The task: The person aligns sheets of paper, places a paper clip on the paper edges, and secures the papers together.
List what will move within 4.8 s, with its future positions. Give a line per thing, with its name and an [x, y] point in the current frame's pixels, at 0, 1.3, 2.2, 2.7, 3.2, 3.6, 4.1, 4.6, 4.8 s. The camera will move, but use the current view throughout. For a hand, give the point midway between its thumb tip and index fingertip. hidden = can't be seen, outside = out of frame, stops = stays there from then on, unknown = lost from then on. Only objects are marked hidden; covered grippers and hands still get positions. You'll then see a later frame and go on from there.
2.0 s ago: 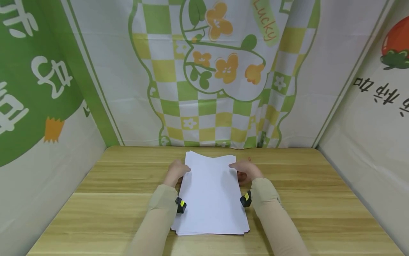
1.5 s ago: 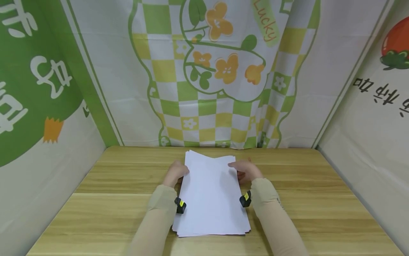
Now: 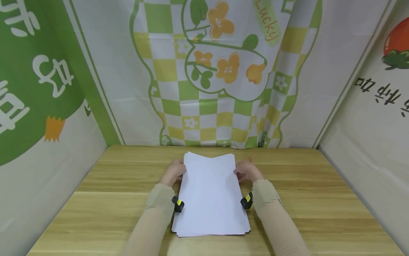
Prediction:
stack of white paper sheets: [210, 194] [205, 186] [206, 182] [206, 180] [208, 176] [208, 171] [208, 167] [209, 163] [209, 162]
left hand: [178, 166] [173, 162] [174, 158] [174, 156] [175, 153] [174, 149] [174, 145] stops
right hand: [228, 171] [224, 165] [225, 161] [226, 160] [227, 156] [227, 152] [229, 147] stops

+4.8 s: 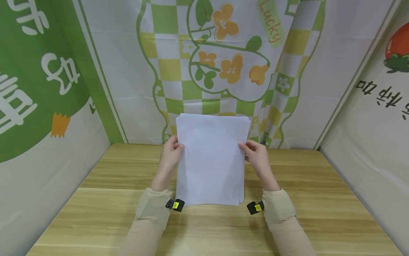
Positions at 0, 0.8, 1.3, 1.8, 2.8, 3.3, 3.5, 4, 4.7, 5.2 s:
stack of white paper sheets: [212, 161] [212, 156] [213, 153] [214, 152] [212, 153] [212, 152] [212, 152] [213, 151] [213, 150] [214, 148]
left hand: [179, 142] [179, 140] [180, 137] [180, 137] [182, 143] [183, 146] [184, 147] [184, 152] stops
right hand: [233, 144] [233, 141] [237, 142] [239, 144] [234, 144] [233, 147] [233, 149] stops

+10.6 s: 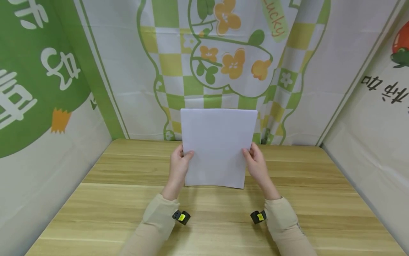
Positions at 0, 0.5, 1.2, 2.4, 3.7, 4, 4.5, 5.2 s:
left hand: [187, 146] [188, 146] [188, 146] [185, 139] [187, 134] [188, 134] [186, 133] [184, 127]
right hand: [236, 146] [237, 146] [238, 144] [240, 138] [243, 137] [244, 136] [243, 133] [244, 128]

